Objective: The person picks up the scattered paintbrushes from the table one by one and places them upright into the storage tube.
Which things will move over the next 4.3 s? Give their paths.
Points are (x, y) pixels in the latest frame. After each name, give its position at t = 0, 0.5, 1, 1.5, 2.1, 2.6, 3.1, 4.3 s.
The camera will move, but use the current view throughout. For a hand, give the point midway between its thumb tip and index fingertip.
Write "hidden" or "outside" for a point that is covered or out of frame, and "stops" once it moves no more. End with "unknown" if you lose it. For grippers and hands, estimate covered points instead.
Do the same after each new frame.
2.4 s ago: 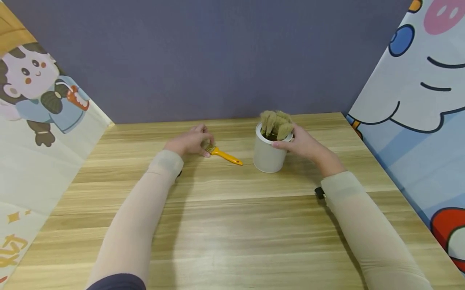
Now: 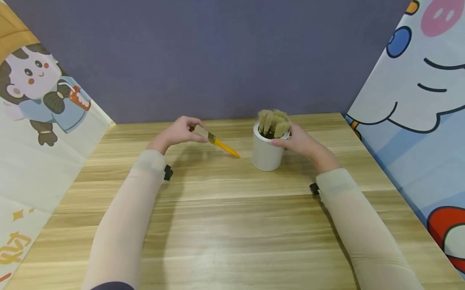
paintbrush with a yellow handle: (217, 143) (218, 111) (261, 107) (272, 120) (271, 127) (274, 133) hidden hidden
left hand: (209, 135) (216, 95) (264, 87) (279, 103) (278, 113) (282, 120) (278, 119) (283, 128)

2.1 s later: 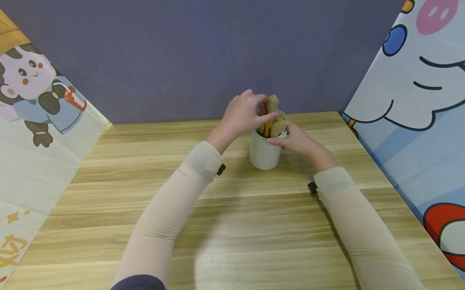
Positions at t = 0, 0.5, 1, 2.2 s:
left hand: (275, 112) (279, 119) (275, 118) (280, 127)

